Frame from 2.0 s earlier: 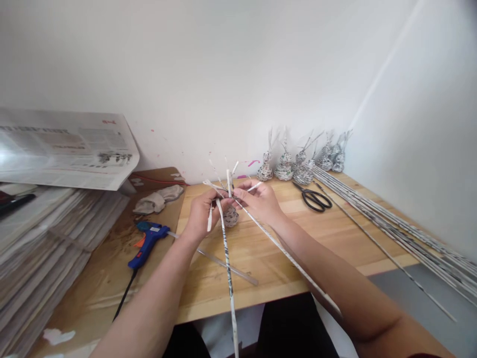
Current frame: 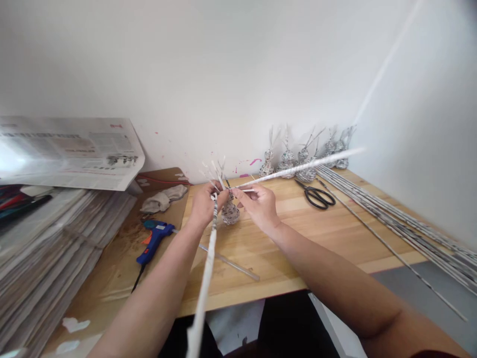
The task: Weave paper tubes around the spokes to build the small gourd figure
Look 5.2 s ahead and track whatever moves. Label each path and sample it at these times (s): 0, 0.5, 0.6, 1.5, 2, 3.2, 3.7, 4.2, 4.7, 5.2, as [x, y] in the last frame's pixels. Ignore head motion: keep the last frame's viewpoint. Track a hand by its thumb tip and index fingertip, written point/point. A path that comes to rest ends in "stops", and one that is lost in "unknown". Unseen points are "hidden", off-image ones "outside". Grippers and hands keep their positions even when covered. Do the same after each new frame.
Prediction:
left hand: [227, 192]/[223, 197] [233, 196]/[228, 198] [233, 198]/[229, 199] [226, 193]/[227, 193] [229, 191]/[228, 186] [231, 191]/[230, 189] [231, 188]/[227, 192] [229, 187]/[225, 191] [229, 188]/[230, 187] [232, 191]/[232, 188]

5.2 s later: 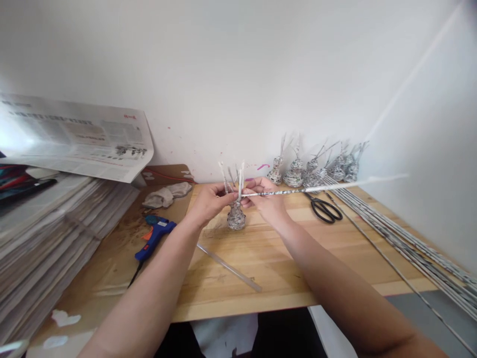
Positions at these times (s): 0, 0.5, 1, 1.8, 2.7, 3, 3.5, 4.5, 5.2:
left hand: [241, 195]/[241, 192] [235, 187]/[232, 190] [236, 189]/[234, 190] [235, 197]/[237, 187] [238, 193]/[235, 196] [239, 193]/[236, 194] [237, 193]/[236, 194] [237, 191]/[235, 197] [235, 188]/[232, 184]

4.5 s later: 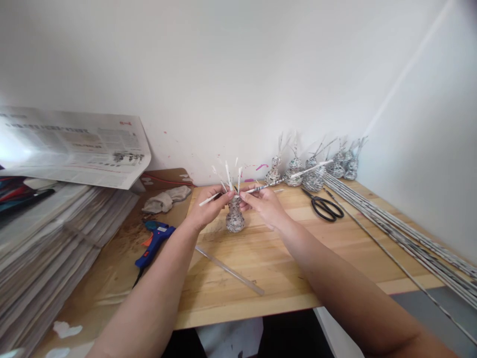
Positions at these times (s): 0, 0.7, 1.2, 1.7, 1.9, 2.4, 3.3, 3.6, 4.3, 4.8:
left hand: [236, 193]/[234, 199] [233, 190]/[231, 185] [219, 180]/[206, 171] [240, 194]/[232, 190] [240, 195]/[230, 198] [230, 191]/[226, 198] [234, 201]/[233, 201] [239, 205]/[237, 204] [242, 207]/[242, 206] [240, 198]/[236, 197]
right hand: [238, 193]/[241, 194] [240, 190]/[243, 193] [240, 190]/[243, 194] [238, 192]/[240, 196] [238, 194]/[238, 199] [239, 201]/[236, 190] [242, 198]/[239, 199] [243, 199]/[240, 200] [246, 205]/[246, 210] [240, 200]/[243, 201]

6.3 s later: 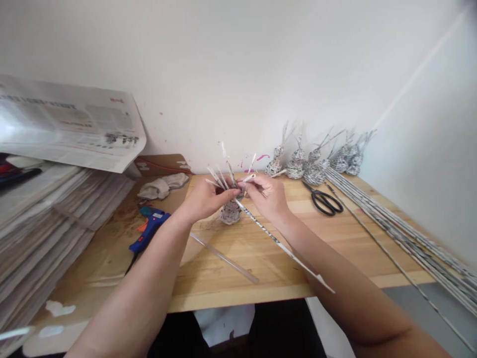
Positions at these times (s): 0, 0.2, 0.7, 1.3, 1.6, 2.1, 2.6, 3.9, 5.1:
left hand: [239, 192]/[239, 193] [234, 194]/[240, 189] [235, 192]/[237, 186] [235, 191]/[234, 187] [238, 189]/[237, 189] [232, 183]/[228, 185] [235, 186]/[230, 186] [236, 188]/[233, 185] [231, 187]/[229, 176]
right hand: [241, 183]/[239, 186] [240, 182]/[241, 187] [240, 181]/[248, 179] [237, 191]/[241, 192] [237, 190]/[243, 190] [235, 188]/[236, 187] [238, 180]/[244, 179] [238, 182]/[247, 185] [234, 185]/[242, 189]

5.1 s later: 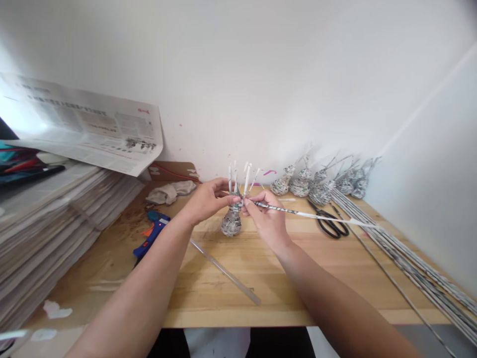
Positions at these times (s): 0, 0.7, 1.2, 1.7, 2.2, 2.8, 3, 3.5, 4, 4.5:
left hand: [241, 201]/[239, 189] [243, 215]/[249, 191] [234, 183]/[236, 180] [241, 194]/[242, 182] [242, 198]/[244, 197] [243, 201]/[240, 197] [238, 197]/[234, 195] [238, 201]/[233, 197] [248, 215]/[243, 209] [245, 207]/[241, 204]
right hand: [244, 199]/[251, 204] [244, 201]/[249, 205] [247, 198]/[253, 201] [246, 199]/[251, 203] [246, 200]/[249, 202] [247, 203]/[249, 201] [242, 205]/[244, 212] [246, 201]/[245, 197] [245, 200]/[246, 198] [251, 196]/[254, 196]

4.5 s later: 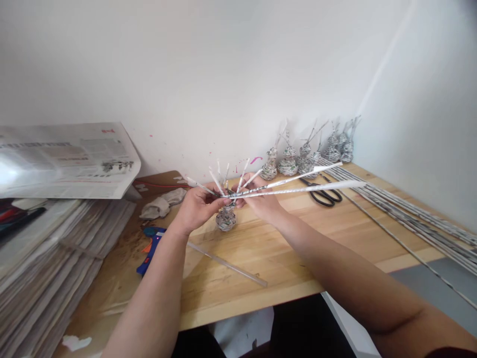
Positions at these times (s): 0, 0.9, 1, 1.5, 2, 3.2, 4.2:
left hand: [231, 200]/[227, 199] [230, 195]/[223, 194] [229, 195]/[221, 195] [229, 194]/[221, 196] [232, 198]/[231, 198] [226, 193]/[229, 194] [231, 191]/[228, 188]
right hand: [233, 188]/[238, 188] [230, 192]/[235, 192] [231, 192]/[234, 192] [233, 194]/[231, 194] [235, 191]/[238, 193] stops

